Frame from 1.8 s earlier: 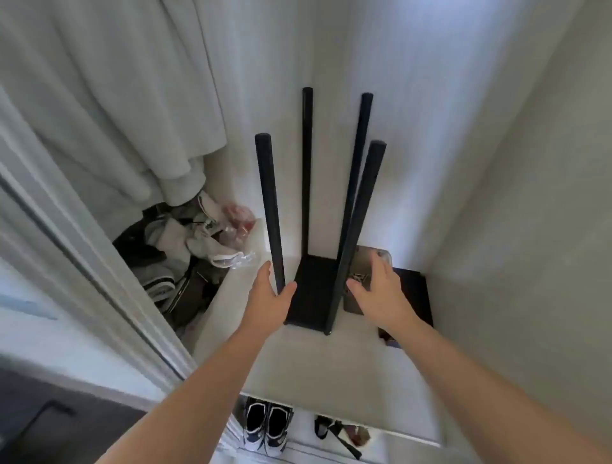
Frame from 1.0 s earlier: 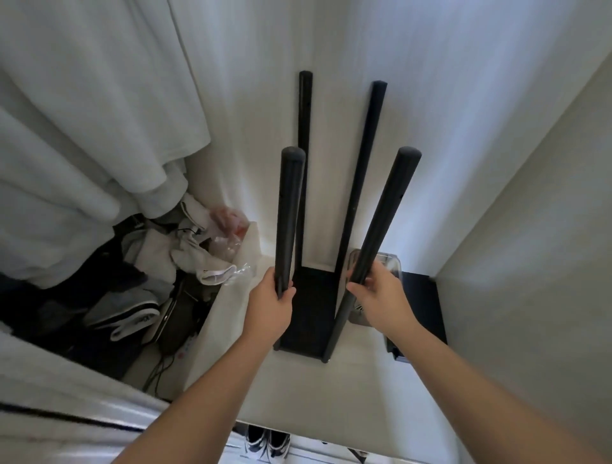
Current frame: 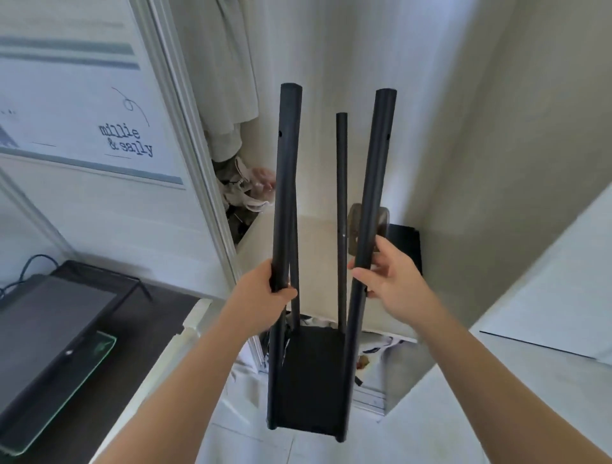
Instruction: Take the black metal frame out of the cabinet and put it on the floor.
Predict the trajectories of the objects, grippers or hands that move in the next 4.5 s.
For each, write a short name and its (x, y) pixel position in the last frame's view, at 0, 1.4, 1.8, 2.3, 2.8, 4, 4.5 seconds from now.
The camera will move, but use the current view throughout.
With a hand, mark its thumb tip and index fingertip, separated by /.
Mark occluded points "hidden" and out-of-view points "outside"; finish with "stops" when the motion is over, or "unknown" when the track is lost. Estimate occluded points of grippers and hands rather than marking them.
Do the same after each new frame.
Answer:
black metal frame with four posts: (310, 368) outside outside outside outside outside outside
left hand: (293, 287)/(286, 284) outside outside outside outside outside outside
right hand: (351, 269)/(350, 243) outside unknown

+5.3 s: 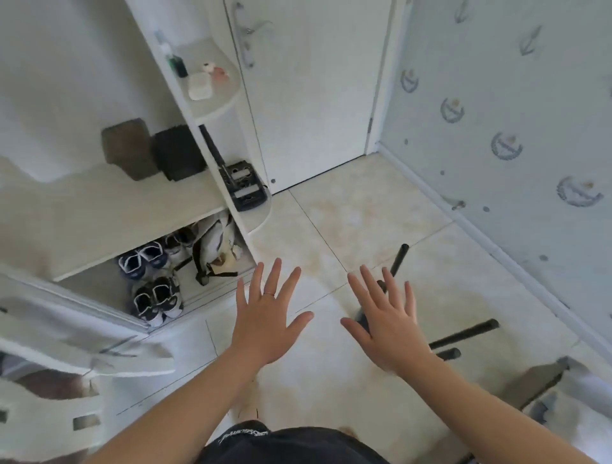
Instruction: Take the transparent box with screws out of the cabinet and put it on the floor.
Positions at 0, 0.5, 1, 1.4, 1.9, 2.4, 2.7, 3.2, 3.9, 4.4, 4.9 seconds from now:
transparent box with screws: (130, 148) (130, 148) (130, 148) (130, 148) (130, 148) (127, 155) (111, 165) (110, 216) (228, 299) (343, 376) (379, 417)
left hand: (310, 309)/(295, 267) (119, 291)/(95, 258) (77, 238)/(59, 218) (99, 181)/(84, 180) (113, 153)/(109, 167) (106, 161)/(109, 168) (81, 173)/(84, 180) (36, 222)/(37, 222) (154, 273)/(160, 270) (314, 335)/(309, 328) (363, 389)/(361, 389)
right hand: (343, 316)/(353, 272) (150, 271)/(162, 232) (94, 215)/(118, 188) (117, 162)/(131, 146) (137, 144)/(155, 138) (131, 140)/(140, 144) (114, 149)/(122, 152) (114, 178)/(132, 170) (257, 283)/(256, 285) (394, 415)/(390, 412) (432, 462)/(430, 460)

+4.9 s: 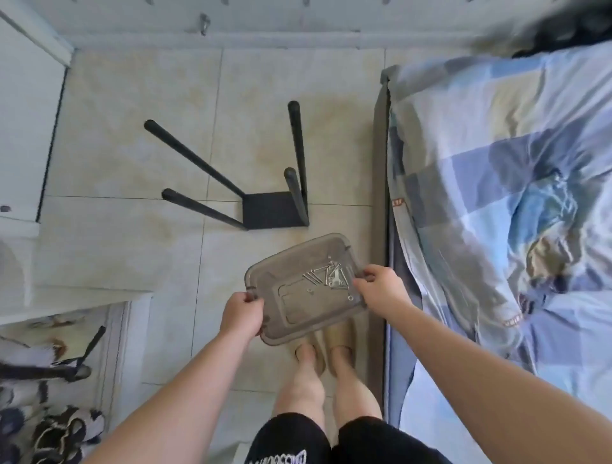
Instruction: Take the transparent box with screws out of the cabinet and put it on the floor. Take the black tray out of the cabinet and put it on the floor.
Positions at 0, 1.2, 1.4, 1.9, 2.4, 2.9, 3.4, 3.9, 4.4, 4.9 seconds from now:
transparent box with screws: (306, 288) (314, 257) stops
left hand: (259, 300)/(260, 301) (296, 271)/(282, 264) (301, 281)/(288, 270) (280, 339)/(257, 296) outside outside outside outside outside outside
right hand: (354, 282)/(352, 282) (341, 266)/(349, 255) (343, 283)/(345, 262) (328, 326)/(312, 272) outside outside outside outside outside outside

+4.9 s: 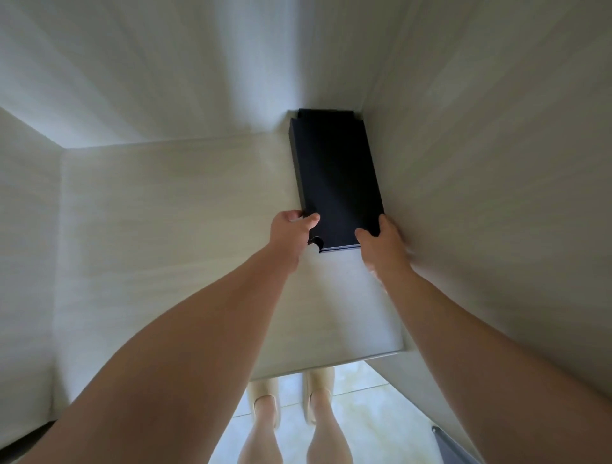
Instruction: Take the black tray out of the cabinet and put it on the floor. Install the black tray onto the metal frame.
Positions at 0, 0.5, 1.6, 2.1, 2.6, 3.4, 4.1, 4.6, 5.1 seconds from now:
black tray with notched corners: (336, 179) (319, 224) outside outside outside outside (402, 431) (406, 437) (400, 437)
second black tray with notched corners: hidden (314, 309) outside outside outside outside hidden hidden hidden
left hand: (317, 214)/(302, 214) (276, 261)/(275, 257) outside outside outside outside outside/(384, 458) outside/(390, 451) outside
right hand: (359, 228)/(383, 213) (361, 249)/(383, 237) outside outside outside outside outside outside outside

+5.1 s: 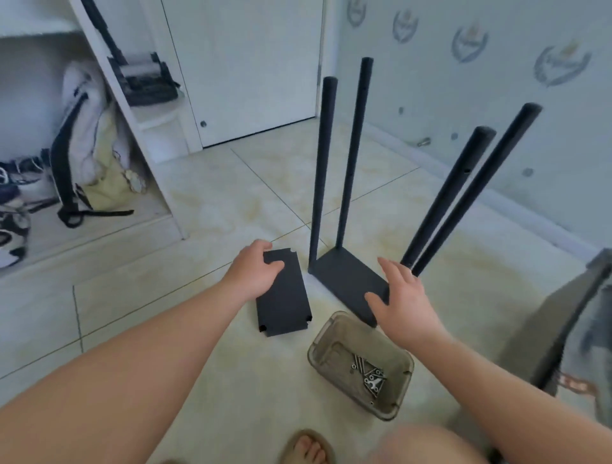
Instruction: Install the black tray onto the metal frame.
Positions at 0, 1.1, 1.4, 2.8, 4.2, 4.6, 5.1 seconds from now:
black metal frame with four posts: (352, 273) (352, 277) (347, 256) (110, 376) (125, 375) (132, 371) (132, 371)
left hand: (280, 259)/(269, 241) (328, 125)/(325, 113) (309, 79)/(306, 61) outside outside (126, 387)/(119, 387) (256, 328)/(243, 314)
right hand: (370, 291)/(382, 254) (440, 216)/(440, 204) (460, 186)/(461, 173) (117, 265)/(88, 248) (120, 271)/(127, 252) (226, 266)/(233, 236) (295, 274)/(295, 258)

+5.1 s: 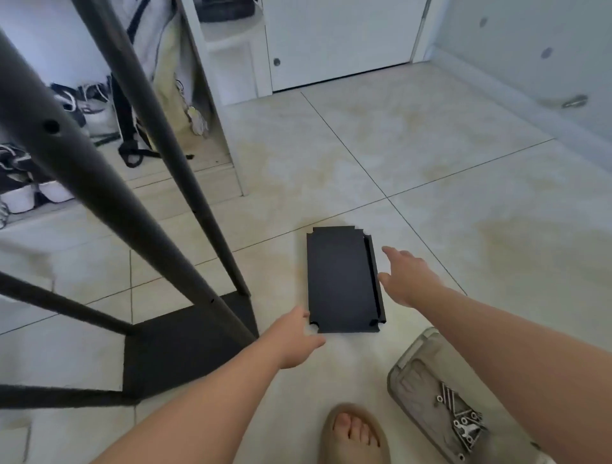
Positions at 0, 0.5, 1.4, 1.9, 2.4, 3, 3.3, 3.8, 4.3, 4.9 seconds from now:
black metal frame with four posts: (182, 335) (182, 335) (182, 335) (182, 335) (182, 335) (182, 335) (182, 335) (182, 335) (182, 335) (175, 350)
black tray with notched corners: (341, 279) (339, 280) (475, 145) hidden hidden outside outside outside outside outside
left hand: (324, 332)/(308, 307) (320, 311)/(316, 305) (384, 254)/(371, 199) unknown
right hand: (384, 269)/(384, 245) (361, 285)/(364, 282) outside/(582, 158) unknown

